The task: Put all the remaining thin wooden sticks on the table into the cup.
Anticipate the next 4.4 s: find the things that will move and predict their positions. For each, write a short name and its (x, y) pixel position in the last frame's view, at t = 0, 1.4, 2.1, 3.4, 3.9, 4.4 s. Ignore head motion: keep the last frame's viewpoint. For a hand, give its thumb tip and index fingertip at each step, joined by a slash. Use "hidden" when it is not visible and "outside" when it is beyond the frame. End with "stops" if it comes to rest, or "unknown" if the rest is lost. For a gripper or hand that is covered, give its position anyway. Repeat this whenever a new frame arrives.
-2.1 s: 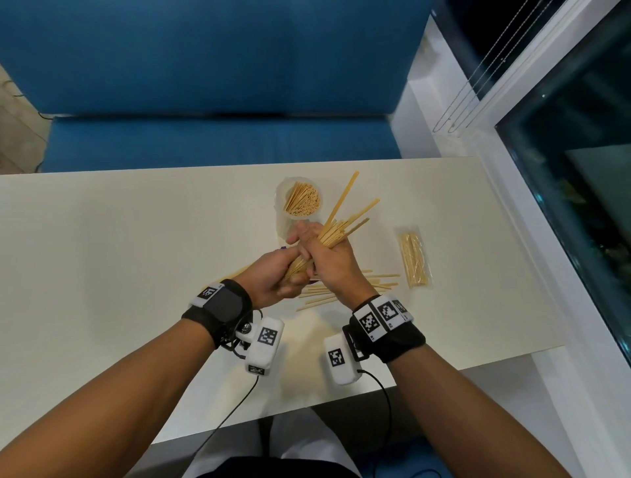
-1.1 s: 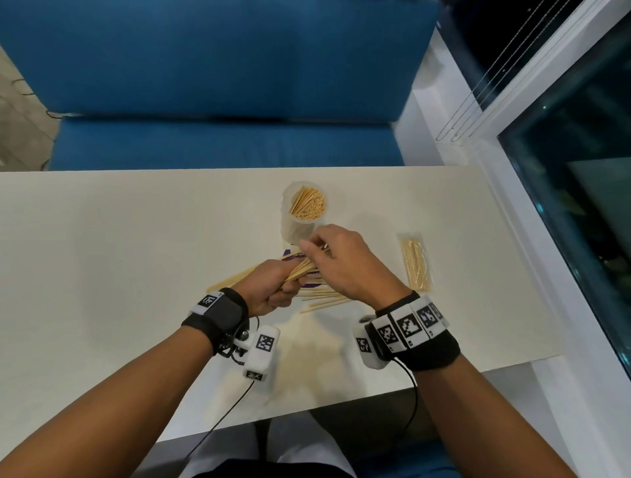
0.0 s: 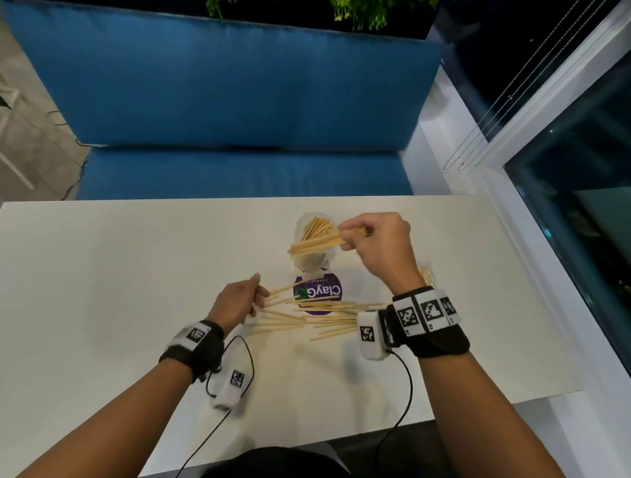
bunch of thin wooden sticks: (280, 318) (280, 318) (287, 309) (305, 307) (297, 309) (286, 290)
left hand: (261, 276)/(266, 297) (264, 337)/(254, 299) (264, 322)/(263, 320) (283, 326)/(292, 317) (281, 315)/(287, 327) (294, 294)/(286, 306)
right hand: (345, 230)/(343, 227) (348, 258)/(343, 248) (288, 319)/(283, 315) (283, 313)/(289, 320) (308, 288)/(311, 300) (335, 287)/(332, 288)

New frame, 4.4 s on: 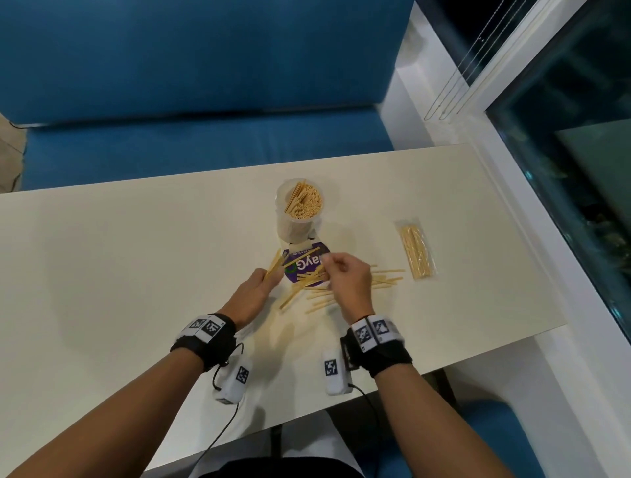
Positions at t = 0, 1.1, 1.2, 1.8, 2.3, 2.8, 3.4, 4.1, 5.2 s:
bunch of thin wooden sticks: (274, 266) (265, 273) (265, 272) (259, 261) (231, 259) (232, 252) (261, 220) (295, 183) (315, 176)
left hand: (283, 270)/(276, 283) (272, 282)/(268, 287) (271, 282)/(268, 288) (284, 252)/(275, 272) (236, 257)/(247, 265) (258, 240)/(245, 264) (278, 275)/(281, 285) (308, 183)/(297, 196) (311, 216)/(281, 182)
right hand: (326, 257)/(323, 258) (325, 281)/(316, 276) (325, 281)/(315, 277) (282, 260)/(282, 257) (256, 275)/(261, 259) (274, 259)/(239, 282) (262, 261)/(257, 262) (308, 170)/(305, 163) (337, 159)/(334, 157)

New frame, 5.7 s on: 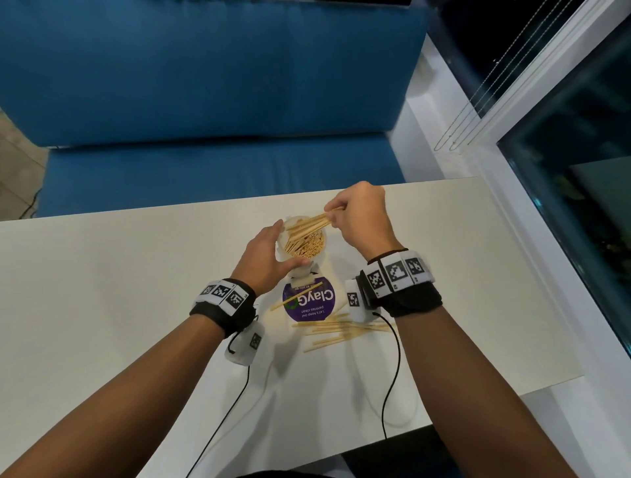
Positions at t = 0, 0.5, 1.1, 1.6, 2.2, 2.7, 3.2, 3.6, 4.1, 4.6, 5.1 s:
bunch of thin wooden sticks: (310, 226) (294, 235) hidden hidden hidden hidden hidden hidden hidden hidden hidden
bunch of thin wooden sticks: (337, 331) (337, 331) (337, 331) (337, 331) (409, 317) (396, 320) (403, 320) (411, 313) (401, 310) (410, 302) (412, 314)
left hand: (309, 257)/(283, 221) (305, 257)/(282, 222) (306, 262)/(277, 224) (308, 320)/(299, 297) (345, 331)/(330, 312) (335, 322)/(331, 318) (329, 330)/(334, 323) (331, 326)/(339, 314) (337, 319)/(333, 327) (345, 296)/(347, 310) (349, 304)/(356, 313)
right hand: (332, 209)/(330, 208) (300, 240)/(305, 219) (316, 235)/(312, 222) (365, 352)/(357, 354) (387, 320)/(381, 309) (374, 307)/(369, 300) (387, 309)/(373, 308) (395, 299)/(372, 292) (412, 284)/(396, 280) (359, 302)/(354, 300) (355, 307)/(355, 306)

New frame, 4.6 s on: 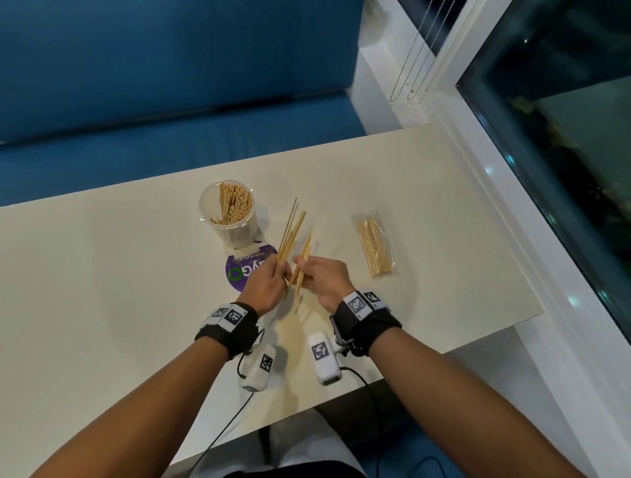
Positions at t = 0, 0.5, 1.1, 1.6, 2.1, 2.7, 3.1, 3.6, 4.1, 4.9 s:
bunch of thin wooden sticks: (290, 246) (287, 255) (292, 263) (267, 258) (290, 260) (263, 254) (248, 258) (202, 264) (114, 228) (188, 194)
left hand: (283, 260)/(288, 274) (288, 267)/(297, 275) (300, 267)/(290, 286) (279, 266)/(269, 283) (306, 279)/(298, 280) (282, 246)/(276, 274) (275, 235)/(273, 272) (246, 272)/(255, 274) (209, 227)/(200, 237) (227, 224)/(213, 190)
right hand: (299, 264)/(294, 263) (292, 269)/(291, 268) (295, 230)/(292, 226) (341, 196)/(342, 191) (299, 257)/(298, 244) (330, 231)/(315, 242) (297, 262)/(260, 278) (231, 264)/(219, 264) (189, 215)/(177, 216) (220, 218)/(224, 207)

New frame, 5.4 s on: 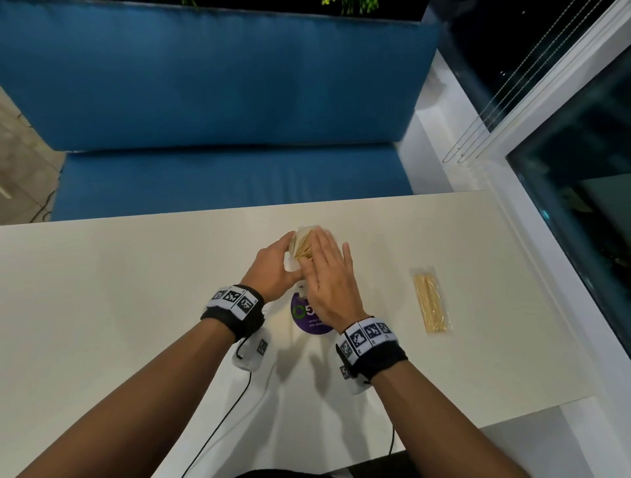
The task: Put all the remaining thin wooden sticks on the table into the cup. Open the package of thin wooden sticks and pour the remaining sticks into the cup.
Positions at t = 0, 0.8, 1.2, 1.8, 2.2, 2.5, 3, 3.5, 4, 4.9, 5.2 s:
clear plastic stick package: (430, 301) (430, 301) (430, 301) (430, 301) (430, 301) (425, 295) (404, 313) (376, 311) (362, 319) (377, 331) (386, 326)
left hand: (312, 267)/(306, 237) (301, 263)/(303, 236) (307, 267)/(302, 239) (312, 277)/(298, 244) (317, 298)/(309, 302) (370, 302)/(369, 306) (396, 284)/(386, 279) (380, 288)/(380, 290) (365, 300)/(360, 311) (371, 321)/(361, 334) (392, 314)/(370, 333)
right hand: (307, 258)/(312, 233) (286, 262)/(292, 239) (300, 265)/(308, 240) (319, 255)/(323, 238) (413, 293)/(403, 283) (433, 284)/(441, 277) (409, 291)/(409, 290) (392, 298)/(388, 300) (367, 312)/(367, 321) (396, 323)/(400, 317) (406, 316)/(395, 316)

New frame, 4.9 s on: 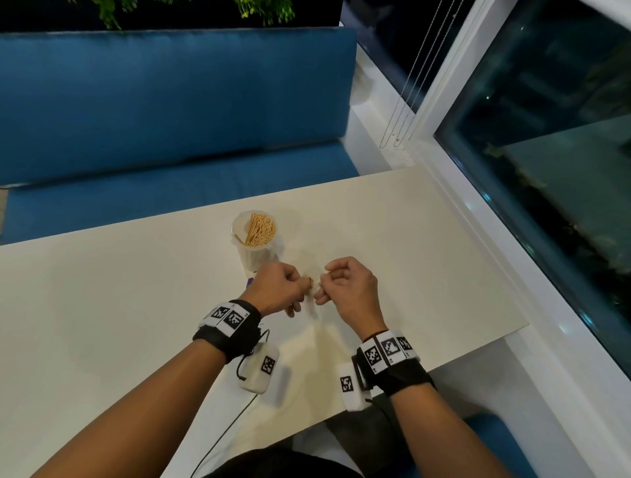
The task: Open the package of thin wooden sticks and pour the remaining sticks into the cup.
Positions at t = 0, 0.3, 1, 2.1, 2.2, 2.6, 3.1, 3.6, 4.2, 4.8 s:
clear plastic stick package: (314, 288) (322, 283) (316, 263) (311, 243) (310, 244) (296, 235) (256, 202) (204, 199) (215, 213) (222, 221)
bundle of flat wooden sticks: hidden hidden hidden hidden hidden hidden (297, 276) (289, 260) (268, 216) (248, 224)
left hand: (307, 279)/(300, 293) (321, 268)/(308, 291) (320, 250)/(319, 235) (324, 232)/(320, 224) (323, 230)/(319, 229) (302, 223)/(306, 231) (262, 203)/(271, 217) (208, 193)/(222, 201) (226, 223)/(223, 222) (232, 224)/(232, 228)
right hand: (328, 277)/(331, 272) (339, 272)/(331, 274) (328, 300)/(317, 289) (319, 287)/(305, 278) (318, 287)/(305, 279) (314, 280)/(300, 272) (307, 271)/(296, 266) (316, 280)/(310, 274) (289, 224)/(291, 216) (259, 212)/(255, 207)

